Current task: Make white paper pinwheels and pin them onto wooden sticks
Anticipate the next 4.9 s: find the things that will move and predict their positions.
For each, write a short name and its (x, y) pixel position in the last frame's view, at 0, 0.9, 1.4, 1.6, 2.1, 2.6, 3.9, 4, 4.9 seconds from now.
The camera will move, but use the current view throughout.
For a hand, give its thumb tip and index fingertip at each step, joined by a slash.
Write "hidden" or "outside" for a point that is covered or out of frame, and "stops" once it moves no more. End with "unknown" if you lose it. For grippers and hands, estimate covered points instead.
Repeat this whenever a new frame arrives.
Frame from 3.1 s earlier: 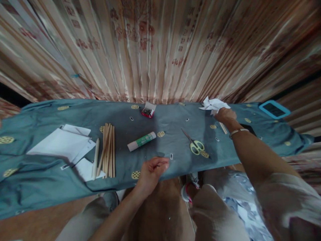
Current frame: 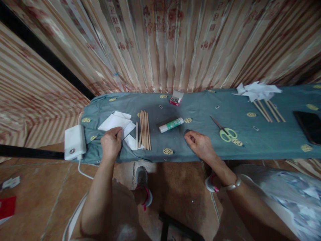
white paper square: (113, 123) (112, 123) (176, 127) (192, 139) (200, 138) (198, 138) (196, 137) (196, 137) (199, 138)
left hand: (121, 130)/(123, 129) (118, 129)/(119, 129) (173, 140)/(175, 137) (192, 150)/(194, 148) (199, 147)/(199, 141) (189, 140)/(190, 137) (200, 159)/(200, 145) (199, 159)/(200, 145) (190, 154)/(192, 144)
right hand: (186, 137)/(185, 140) (186, 137)/(185, 140) (198, 135)/(195, 134) (209, 141)/(203, 135) (206, 145)/(205, 147) (205, 140)/(204, 141) (204, 139)/(206, 141) (204, 139)/(206, 141) (208, 143)/(210, 138)

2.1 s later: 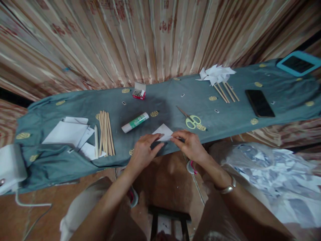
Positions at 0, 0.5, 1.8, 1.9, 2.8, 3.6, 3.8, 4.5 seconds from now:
left hand: (163, 143)/(163, 136) (154, 137)/(156, 133) (168, 154)/(167, 140) (168, 154)/(166, 139) (158, 151)/(159, 140) (153, 153)/(154, 141) (153, 152)/(153, 138) (156, 147)/(158, 144)
right hand: (171, 138)/(170, 141) (171, 133)/(171, 135) (171, 132)/(172, 135) (171, 132)/(172, 135) (173, 136)/(175, 131) (173, 137)/(174, 135) (173, 136)/(173, 136) (177, 146)/(165, 142)

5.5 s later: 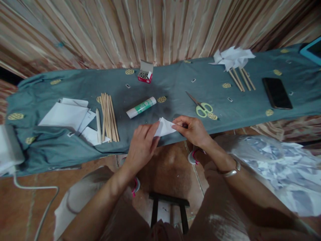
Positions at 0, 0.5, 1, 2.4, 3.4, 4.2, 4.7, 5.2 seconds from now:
white paper square: (165, 128) (164, 126) (164, 125) (165, 128) (163, 125) (151, 121) (156, 116) (143, 104)
green-handled scissors: (201, 106) (201, 106) (201, 106) (201, 106) (201, 106) (201, 106) (196, 104) (178, 107)
left hand: (159, 137)/(161, 126) (168, 149)/(171, 133) (169, 150)/(170, 132) (154, 153)/(157, 137) (147, 153)/(145, 134) (149, 125)/(147, 125) (147, 118)/(146, 125) (137, 108)/(136, 111)
right hand: (172, 126)/(172, 126) (172, 125)/(172, 123) (172, 124)/(171, 122) (181, 126)/(178, 119) (176, 126)/(173, 126) (192, 108)/(188, 101) (201, 111)/(200, 107) (180, 114)/(177, 108)

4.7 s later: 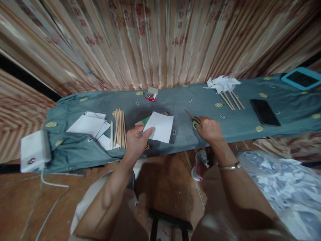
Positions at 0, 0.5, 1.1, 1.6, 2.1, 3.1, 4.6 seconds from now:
white paper square: (160, 127) (150, 118) (147, 116) (148, 117) (149, 117) (150, 119) (153, 121)
green-handled scissors: (194, 119) (177, 121) (169, 143) stops
left hand: (153, 129)/(152, 135) (146, 121)/(145, 123) (143, 120)/(143, 123) (145, 120)/(144, 124) (146, 120)/(144, 124) (148, 121)/(146, 124) (151, 123)/(149, 125)
right hand: (198, 125)/(198, 122) (178, 127)/(177, 122) (167, 151)/(160, 147) (163, 151)/(159, 148) (164, 152)/(160, 149) stops

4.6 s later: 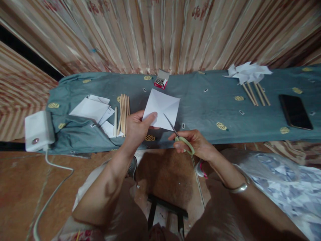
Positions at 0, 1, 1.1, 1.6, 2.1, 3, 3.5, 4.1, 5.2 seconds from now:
white paper square: (161, 110) (161, 111) (167, 117) (178, 126) (176, 111) (164, 106) stops
green-handled scissors: (178, 136) (201, 126) (210, 120) (203, 120) (199, 116) (187, 131) (177, 143) stops
left hand: (159, 112)/(157, 114) (158, 114)/(156, 116) (163, 120)/(160, 123) (174, 122)/(171, 125) (186, 124)/(181, 124) (169, 114)/(164, 114) (166, 115)/(162, 115) (168, 115)/(164, 116) (168, 116)/(164, 117)
right hand: (171, 146)/(169, 143) (196, 132)/(190, 130) (198, 125)/(195, 121) (190, 127)/(193, 120) (183, 121)/(190, 116) (177, 134)/(177, 132) (169, 149)/(168, 150) (169, 148)/(169, 150) (168, 147)/(169, 148)

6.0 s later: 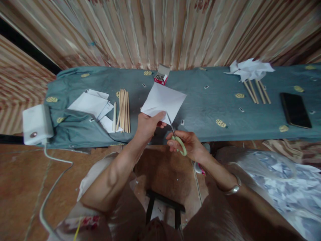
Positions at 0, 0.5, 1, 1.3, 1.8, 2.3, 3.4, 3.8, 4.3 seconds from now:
white paper square: (164, 103) (165, 105) (165, 106) (165, 107) (165, 106) (155, 100) (182, 120) (192, 112) (186, 108)
green-handled scissors: (175, 135) (175, 135) (176, 134) (176, 134) (176, 134) (184, 136) (204, 111) (216, 106) (210, 107)
left hand: (167, 112)/(163, 113) (169, 114)/(164, 114) (169, 114)/(165, 115) (170, 115)/(165, 116) (170, 114)/(165, 115) (160, 109)/(157, 108) (179, 123)/(176, 124) (176, 120)/(174, 123) (185, 118)/(183, 118)
right hand: (166, 143)/(168, 142) (166, 142)/(169, 142) (167, 141)/(169, 142) (167, 142)/(169, 142) (167, 141)/(170, 142) (177, 145)/(178, 142) (188, 116)/(191, 112) (197, 109)/(201, 106) (193, 108)/(196, 106)

